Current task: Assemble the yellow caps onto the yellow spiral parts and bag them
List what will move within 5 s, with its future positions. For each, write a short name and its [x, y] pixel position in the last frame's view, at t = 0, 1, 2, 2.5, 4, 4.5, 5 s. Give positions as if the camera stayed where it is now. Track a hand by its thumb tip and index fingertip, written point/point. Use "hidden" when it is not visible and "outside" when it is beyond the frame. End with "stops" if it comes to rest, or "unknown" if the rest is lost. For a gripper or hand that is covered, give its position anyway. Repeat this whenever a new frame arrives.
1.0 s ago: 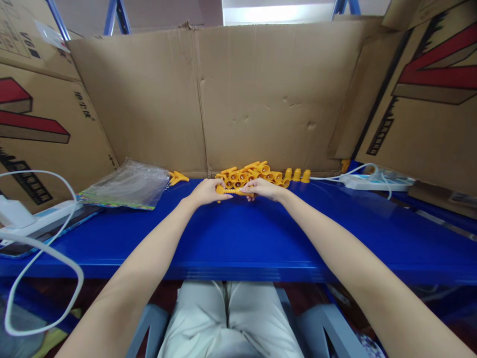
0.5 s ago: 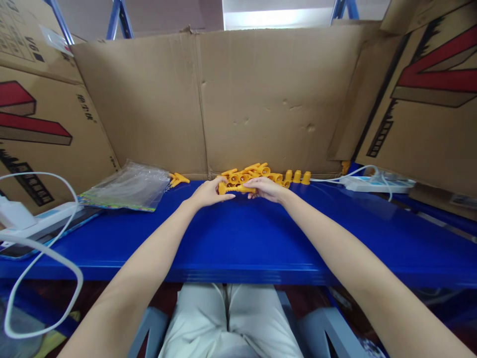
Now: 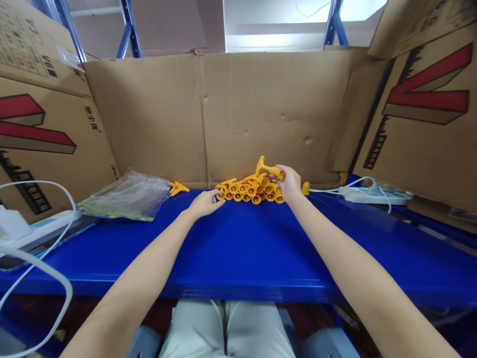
yellow corkscrew with cap fitted: [270, 170] [263, 181] stops
left hand: [224, 201]/[222, 198] [227, 205]/[225, 202] [226, 206]/[224, 208] [225, 206]/[224, 208] [226, 206]/[224, 208] [205, 197]/[201, 193] [185, 199]/[174, 195]
right hand: [277, 167]/[273, 165] [261, 174]/[258, 167] [289, 187]/[286, 184] [291, 185]/[286, 182] [290, 200]/[292, 199] stops

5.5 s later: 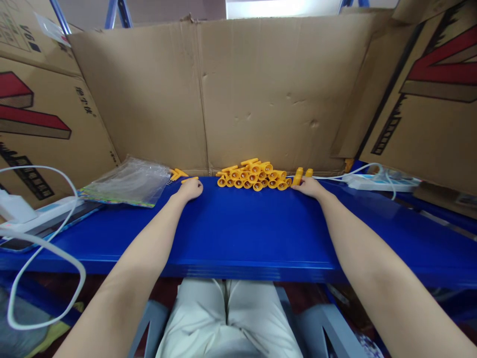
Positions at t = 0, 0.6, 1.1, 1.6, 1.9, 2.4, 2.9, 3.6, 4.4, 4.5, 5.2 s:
yellow T-handle spiral part: [189, 181] [197, 186] [212, 190] [218, 193] [221, 194] stops
yellow bell-shaped cap: [297, 180] [297, 180] [278, 163] [250, 191] [247, 191] [244, 191] stops
left hand: [201, 187]/[203, 189] [197, 191]/[205, 184] [206, 194]/[210, 190] [212, 196]/[217, 194] [215, 197]/[220, 194] [220, 195]/[223, 191] stops
right hand: [292, 187]/[294, 186] [292, 187]/[297, 187] [278, 170]/[278, 163] [254, 195]/[249, 194] [250, 196]/[246, 192] [244, 197]/[239, 191] [243, 195]/[238, 191] [243, 199]/[239, 188] [246, 189]/[246, 189] [247, 193]/[245, 186] [246, 188]/[248, 191]

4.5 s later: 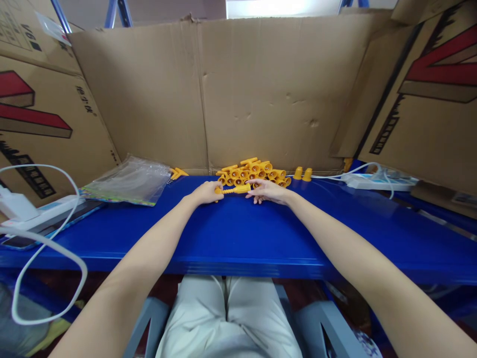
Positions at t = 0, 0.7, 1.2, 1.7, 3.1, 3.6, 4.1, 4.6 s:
yellow T-handle spiral part: [223, 192] [223, 190] [225, 191] [224, 191] [224, 191] [225, 191] [227, 186] [252, 143]
yellow bell-shaped cap: [242, 189] [242, 189] [244, 189] [244, 189] [243, 190] [243, 189] [247, 186] [267, 149]
left hand: [222, 196]/[222, 193] [222, 195]/[223, 192] [223, 195]/[224, 192] [229, 196]/[223, 191] [231, 197]/[222, 191] [231, 196]/[223, 190] [233, 194]/[228, 177] [227, 189]/[225, 190]
right hand: [247, 192]/[245, 186] [246, 187]/[248, 190] [247, 181]/[251, 195] [247, 179]/[251, 195] [244, 185]/[253, 194] [246, 181]/[252, 189] [250, 178]/[246, 184] [264, 147]/[267, 145]

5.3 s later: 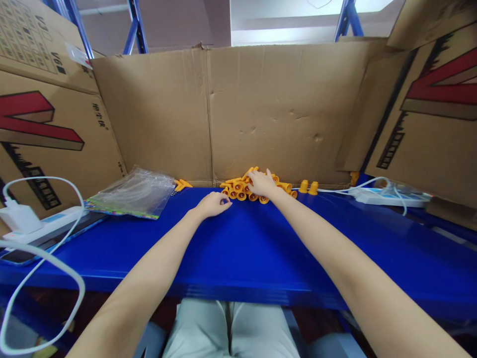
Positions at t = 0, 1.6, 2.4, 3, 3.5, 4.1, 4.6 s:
yellow T-handle spiral part: hidden hidden [179, 187] [179, 187] [179, 186] [187, 195] [189, 194]
left hand: [230, 203]/[230, 206] [221, 204]/[219, 207] [188, 197]/[178, 194] [186, 195]/[180, 192] [189, 197]/[186, 193] [209, 198]/[208, 203] [199, 198]/[203, 194]
right hand: [248, 185]/[245, 179] [298, 196]/[301, 193] stops

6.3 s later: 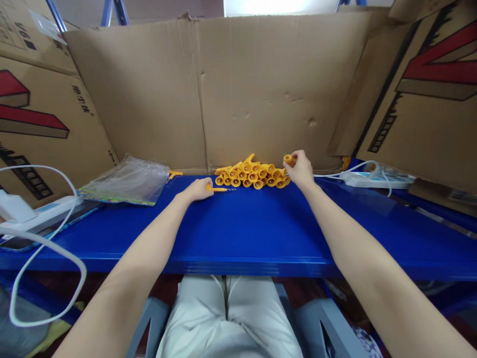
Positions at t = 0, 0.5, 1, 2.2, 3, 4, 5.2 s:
yellow bell-shaped cap: [290, 160] [245, 185] [250, 182] [239, 186] stops
left hand: [211, 192]/[213, 188] [216, 188]/[216, 185] [215, 188]/[215, 185] [218, 191]/[218, 187] [219, 194]/[220, 190] [220, 193]/[221, 189] [226, 193]/[220, 189]
right hand: [285, 164]/[289, 157] [247, 191]/[244, 184] [252, 185]/[252, 180] [241, 193]/[239, 182] [243, 183]/[246, 190] [242, 178]/[247, 195] [243, 188]/[241, 186]

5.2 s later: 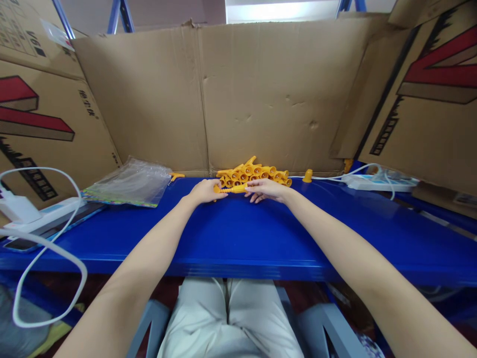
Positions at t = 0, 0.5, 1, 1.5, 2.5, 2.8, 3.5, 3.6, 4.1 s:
yellow T-handle spiral part: [222, 190] [222, 190] [223, 189] [232, 157] [225, 169] stops
yellow bell-shaped cap: [239, 189] [239, 189] [241, 187] [249, 153] [229, 172] [224, 177] stops
left hand: [228, 195]/[221, 191] [228, 195]/[221, 191] [230, 196]/[221, 189] [219, 184]/[217, 183] [219, 189]/[218, 192] [220, 190]/[218, 193] [220, 191]/[220, 194] [220, 191]/[220, 194] [216, 187]/[215, 190]
right hand: [244, 190]/[242, 188] [244, 186]/[245, 192] [245, 182]/[244, 183] [249, 151]/[249, 147] [229, 173]/[227, 164] [280, 156]/[281, 146] [300, 179]/[302, 178] [300, 180]/[302, 180] [298, 185]/[297, 183]

